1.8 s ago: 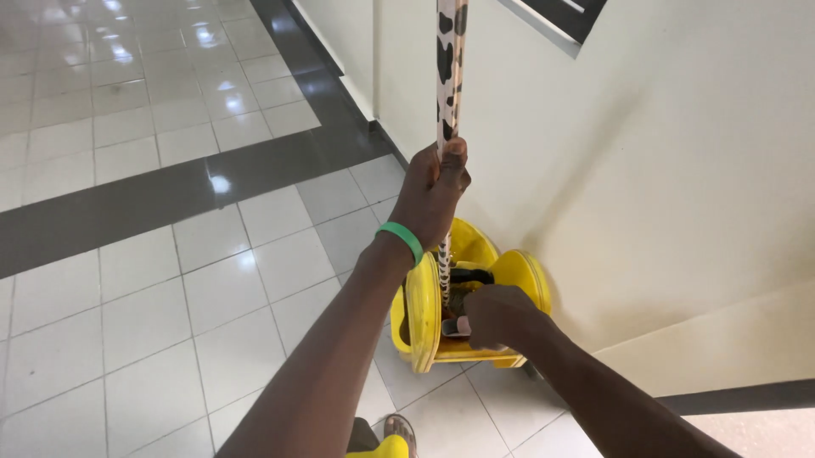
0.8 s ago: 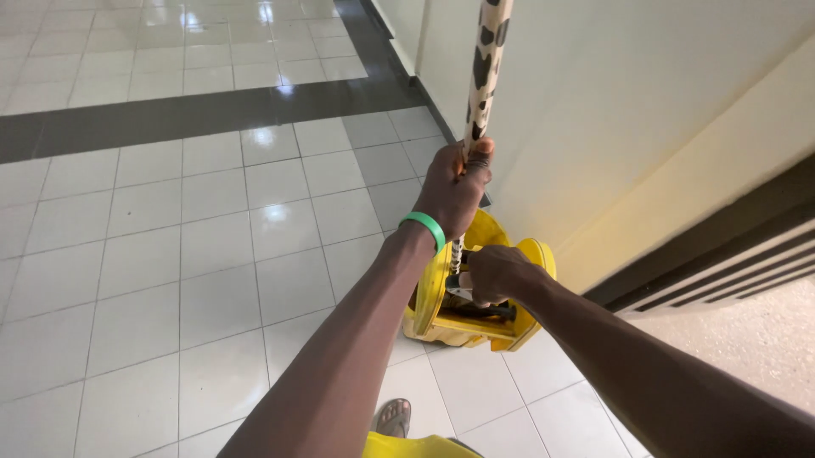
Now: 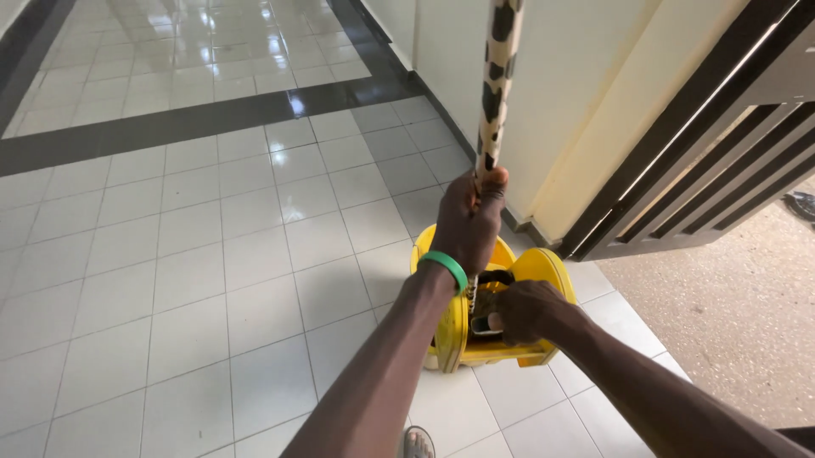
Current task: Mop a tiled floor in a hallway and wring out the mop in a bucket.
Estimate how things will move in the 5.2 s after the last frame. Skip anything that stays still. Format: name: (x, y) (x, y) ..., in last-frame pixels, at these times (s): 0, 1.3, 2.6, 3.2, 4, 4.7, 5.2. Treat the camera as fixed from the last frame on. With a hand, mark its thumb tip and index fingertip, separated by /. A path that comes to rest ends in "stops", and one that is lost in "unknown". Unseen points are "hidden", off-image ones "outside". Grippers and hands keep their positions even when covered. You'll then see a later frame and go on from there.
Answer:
string mop with spotted handle: (486, 163) (509, 216) outside outside outside outside outside
yellow mop bucket with wringer: (490, 299) (495, 365) hidden hidden hidden hidden hidden
left hand: (501, 170)/(493, 208) (520, 116)/(519, 131) outside outside outside outside outside
right hand: (507, 339)/(509, 325) (505, 283)/(507, 290) outside/(358, 2) outside (379, 9)/(382, 14) (397, 30)/(402, 34) (391, 32)/(407, 35)

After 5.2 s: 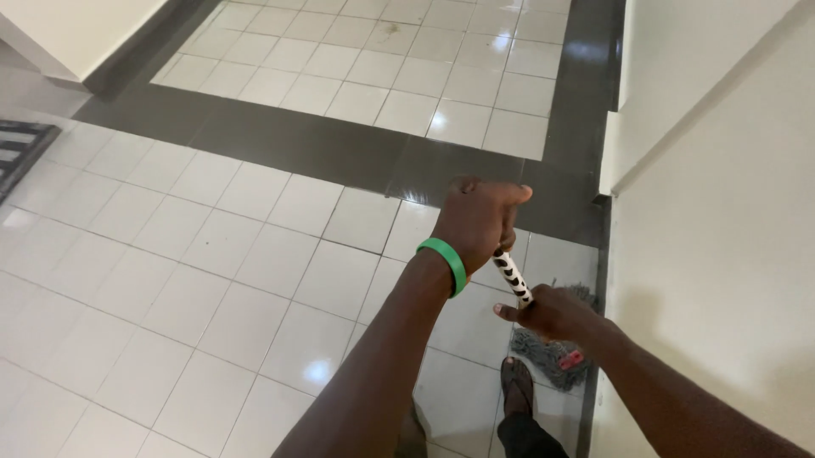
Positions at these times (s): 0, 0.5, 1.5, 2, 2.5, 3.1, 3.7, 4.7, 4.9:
string mop with spotted handle: (518, 288) (446, 333) (291, 258) (315, 281) (391, 359) (137, 347) (73, 374) outside outside
left hand: (522, 187)/(493, 210) (412, 249)/(398, 266) (202, 201)/(212, 211) (165, 221)/(163, 233) (302, 307)/(295, 334) outside outside (209, 457)/outside outside
right hand: (495, 311)/(536, 331) (457, 341)/(470, 368) (309, 275)/(317, 284) (347, 302)/(364, 307) (424, 370)/(433, 378) (209, 329)/(211, 336) (143, 362)/(180, 363) (379, 446)/outside (281, 426)/(287, 444)

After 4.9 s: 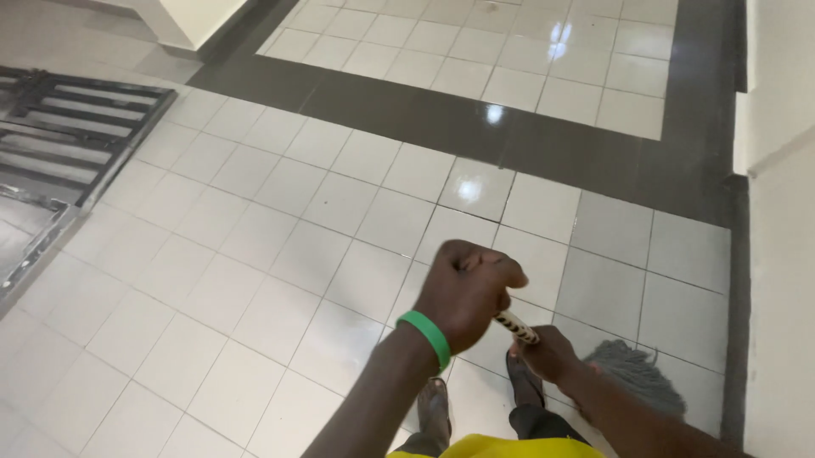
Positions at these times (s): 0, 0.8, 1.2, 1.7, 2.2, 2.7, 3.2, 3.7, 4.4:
string mop with spotted handle: (523, 332) (442, 409) outside outside (118, 428) (110, 415) (326, 456) (52, 368) outside
left hand: (523, 274)/(514, 290) (346, 342)/(344, 361) outside outside outside outside (222, 450)/outside outside outside
right hand: (517, 335)/(518, 353) (457, 399)/(471, 411) outside outside (193, 396)/(191, 407) (185, 403)/(203, 399) (370, 447)/(386, 443) (134, 357)/(151, 365) outside/(3, 335)

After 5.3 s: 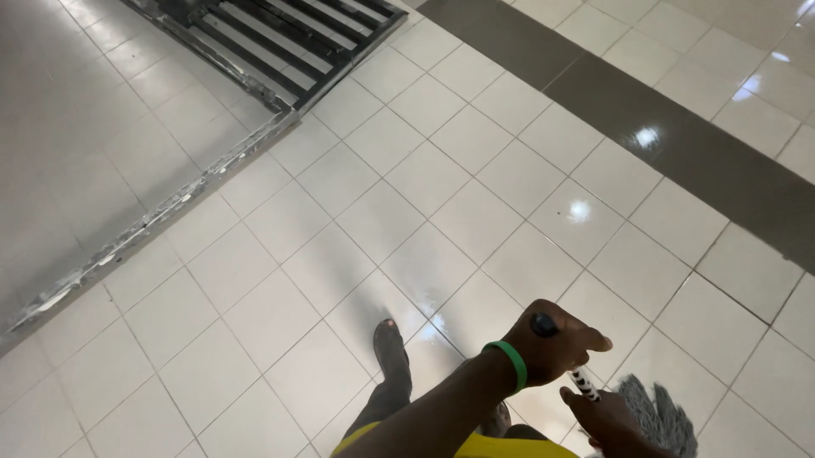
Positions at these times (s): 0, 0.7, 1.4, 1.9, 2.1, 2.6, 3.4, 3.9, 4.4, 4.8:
string mop with spotted handle: (585, 385) (266, 145) (239, 85) (315, 154) (276, 126) (200, 31) (30, 36) (16, 68) (199, 80) (110, 106)
left hand: (601, 344)/(583, 361) (190, 22)/(159, 61) outside (248, 55)/(240, 73) (195, 14)/(166, 37) outside outside outside (95, 33)/(104, 45) outside
right hand: (564, 392)/(580, 416) (292, 173)/(302, 182) (267, 133)/(287, 147) (348, 197)/(361, 203) (316, 180)/(325, 184) (261, 82)/(266, 86) (103, 99)/(114, 103) (77, 119)/(101, 125) (248, 113)/(257, 114) (183, 138)/(194, 137)

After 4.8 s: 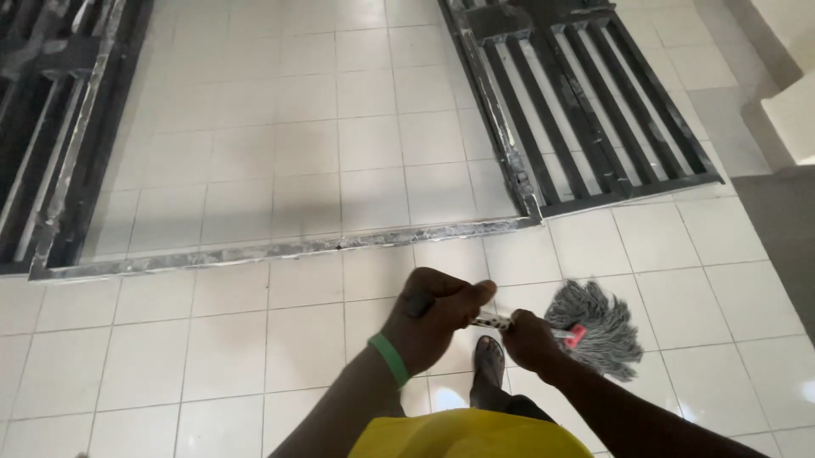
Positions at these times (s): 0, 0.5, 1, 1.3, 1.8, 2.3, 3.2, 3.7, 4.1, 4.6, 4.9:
string mop with spotted handle: (499, 323) (240, 355) outside outside outside outside outside outside outside outside outside
left hand: (488, 294)/(466, 319) (84, 312)/(38, 397) (391, 457)/outside outside outside outside outside unknown
right hand: (503, 329)/(513, 331) (275, 340)/(297, 337) outside outside outside outside outside outside outside outside outside

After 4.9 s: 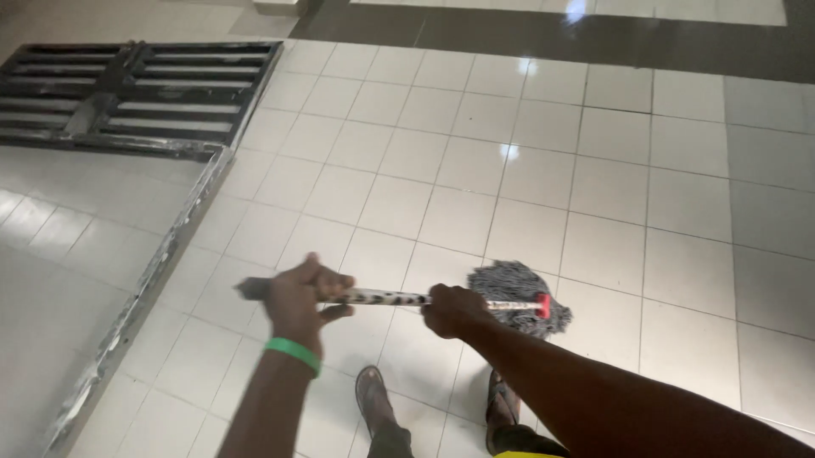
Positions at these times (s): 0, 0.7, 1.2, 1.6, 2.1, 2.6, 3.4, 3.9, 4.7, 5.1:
string mop with spotted handle: (410, 300) (647, 369) outside outside outside outside outside outside outside outside
left hand: (304, 257)/(318, 289) (663, 361)/(644, 400) outside outside outside outside outside outside outside outside
right hand: (422, 313)/(437, 314) (610, 366)/(641, 381) outside outside (793, 355)/(791, 350) outside outside outside outside outside

